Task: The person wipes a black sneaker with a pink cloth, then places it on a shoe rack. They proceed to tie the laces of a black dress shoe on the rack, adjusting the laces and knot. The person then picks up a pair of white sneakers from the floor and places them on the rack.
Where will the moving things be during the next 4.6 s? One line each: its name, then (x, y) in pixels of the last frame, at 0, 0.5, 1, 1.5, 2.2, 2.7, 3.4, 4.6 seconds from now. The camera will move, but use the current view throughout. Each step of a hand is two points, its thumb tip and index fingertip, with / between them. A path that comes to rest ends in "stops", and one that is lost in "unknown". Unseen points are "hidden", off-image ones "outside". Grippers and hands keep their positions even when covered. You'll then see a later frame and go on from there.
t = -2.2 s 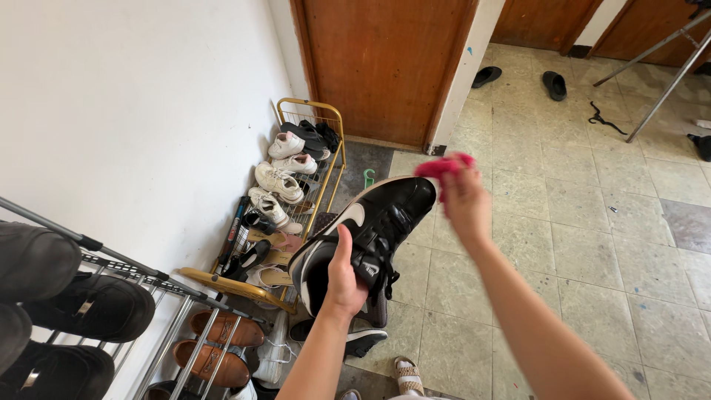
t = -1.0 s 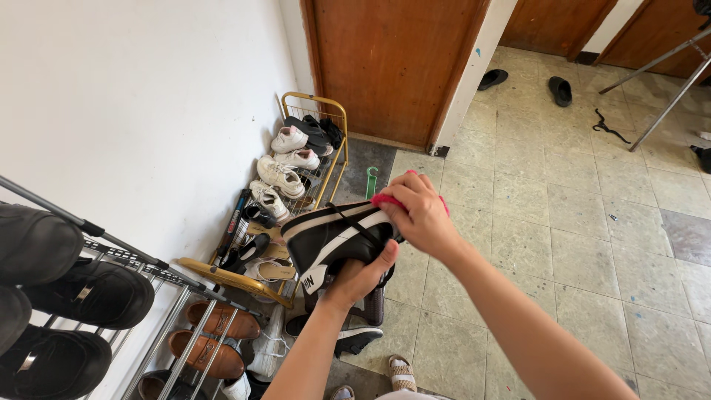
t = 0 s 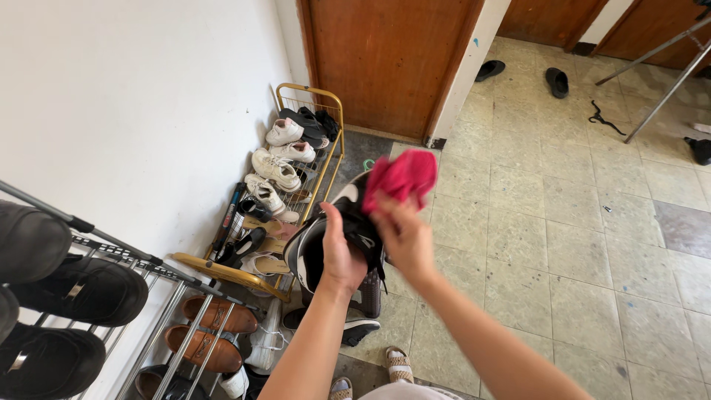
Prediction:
black sneaker with white swoosh: (347, 231) (359, 234) (341, 226) (353, 230) (359, 235) (356, 232) (369, 238) (301, 248)
pink cloth: (400, 181) (388, 189) (434, 227) (368, 223) (380, 210) (435, 181) (412, 178) (368, 238)
left hand: (322, 206)/(367, 196) (322, 214)/(362, 198) (300, 212)/(336, 198) (322, 210)/(367, 203) (329, 213)/(374, 206) (305, 215)/(354, 206) (313, 222)/(370, 215) (254, 244)/(292, 222)
right hand: (376, 217)/(377, 200) (388, 205)/(386, 192) (452, 187)/(438, 199) (366, 258)/(360, 249) (376, 245)/(370, 240) (449, 176)/(445, 173) (387, 208)/(387, 191) (384, 233)/(376, 228)

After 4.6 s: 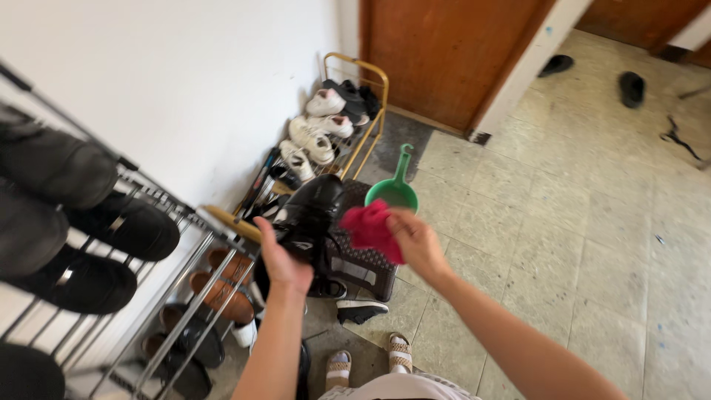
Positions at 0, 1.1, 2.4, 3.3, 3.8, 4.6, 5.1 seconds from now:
black sneaker with white swoosh: (304, 226) (288, 278) (8, 258) outside outside (22, 259) (18, 262)
pink cloth: (372, 229) (347, 235) hidden (252, 289) stops
left hand: (258, 215)/(300, 199) (264, 254)/(283, 254) (26, 397)/outside (13, 307)/(20, 293) outside outside outside
right hand: (393, 225)/(385, 218) (327, 230)/(312, 207) (91, 254)/(99, 268) (35, 229)/(33, 220) outside outside outside

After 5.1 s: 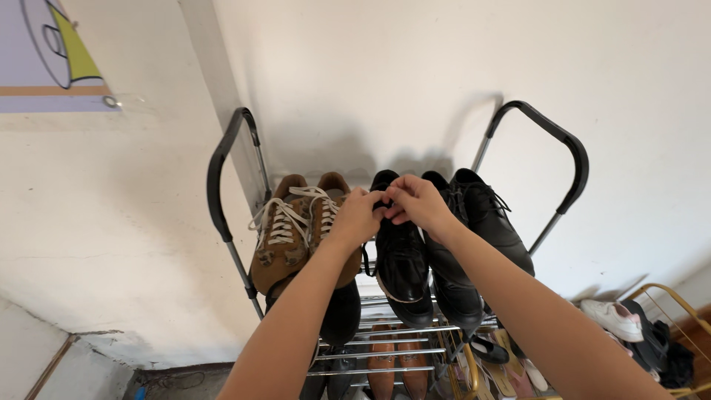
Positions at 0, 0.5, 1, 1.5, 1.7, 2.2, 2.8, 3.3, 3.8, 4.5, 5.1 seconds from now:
black sneaker with white swoosh: (400, 239) (401, 236) (398, 241) (397, 244) (396, 241) (403, 252) (399, 242) (399, 250) (399, 263) (395, 249) (401, 245)
left hand: (382, 212)/(383, 201) (378, 212)/(374, 190) (364, 228)/(379, 214) (372, 229)/(382, 216) (376, 234)/(369, 220) (445, 181)/(444, 185) (392, 220)/(405, 214) (420, 213)/(423, 215) (433, 188)/(444, 199) (408, 158)/(417, 159) (386, 198)/(393, 197)
right hand: (393, 190)/(390, 195) (455, 155)/(455, 139) (395, 227)/(397, 222) (416, 184)/(421, 170) (430, 191)/(434, 171) (407, 226)/(415, 207) (486, 192)/(479, 181) (495, 202)/(480, 188) (422, 245)/(411, 228) (415, 298)/(412, 280) (405, 221)/(418, 219)

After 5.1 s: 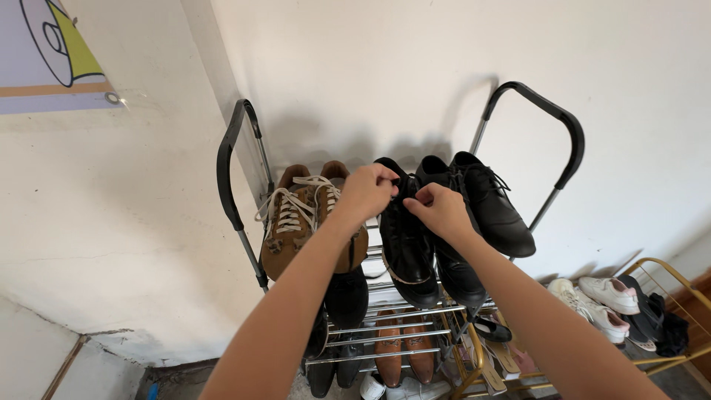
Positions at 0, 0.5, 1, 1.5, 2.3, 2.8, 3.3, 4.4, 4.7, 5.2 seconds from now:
left hand: (388, 181)/(395, 179) (403, 199)/(400, 199) (402, 201)/(400, 202) (397, 201)/(395, 202) (396, 207)/(396, 208) (393, 204)/(395, 203) (394, 207)/(396, 205) (405, 186)/(388, 211) (394, 182)/(388, 206) (379, 217)/(388, 200)
right hand: (408, 203)/(420, 201) (417, 203)/(416, 205) (421, 203)/(416, 205) (423, 207)/(417, 203) (414, 214)/(413, 204) (414, 214)/(412, 199) (407, 217)/(412, 203) (505, 163)/(492, 163) (556, 149)/(553, 151) (424, 196)/(426, 195)

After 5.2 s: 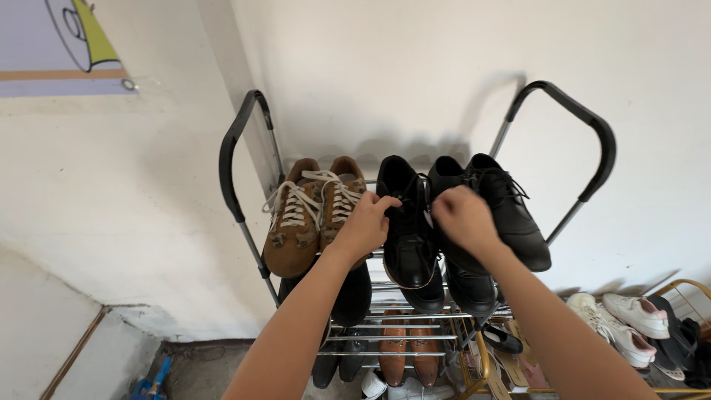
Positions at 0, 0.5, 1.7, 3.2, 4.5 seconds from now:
left hand: (386, 221)/(397, 203) (385, 214)/(391, 186) (406, 208)/(419, 188) (371, 183)/(363, 164) (398, 181)/(381, 189)
right hand: (436, 202)/(438, 201) (481, 213)/(494, 184) (453, 207)/(445, 196) (481, 245)/(487, 248) (414, 199)/(414, 197)

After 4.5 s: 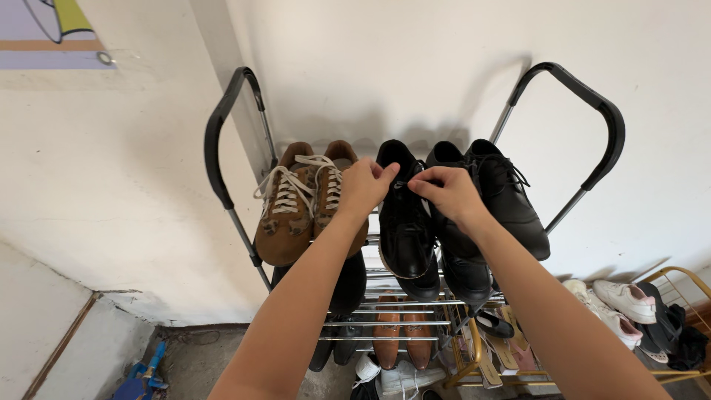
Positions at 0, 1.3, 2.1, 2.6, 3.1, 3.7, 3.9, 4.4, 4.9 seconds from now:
black sneaker with white swoosh: (403, 211) (404, 210) (402, 206) (396, 207) (391, 209) stops
left hand: (396, 167)/(379, 175) (383, 186)/(379, 186) (288, 102)/(286, 101) (385, 188)/(374, 186) (375, 165)/(384, 173) (371, 186)/(367, 170) (375, 189)/(367, 189) (369, 189)/(362, 192) (366, 186)/(361, 190)
right hand: (413, 185)/(412, 184) (398, 183)/(395, 179) (418, 161)/(406, 167) (384, 256)/(398, 217) (383, 279)/(389, 220) (407, 191)/(385, 167) (402, 191)/(395, 178) (403, 176)/(391, 168) (390, 191)/(384, 189)

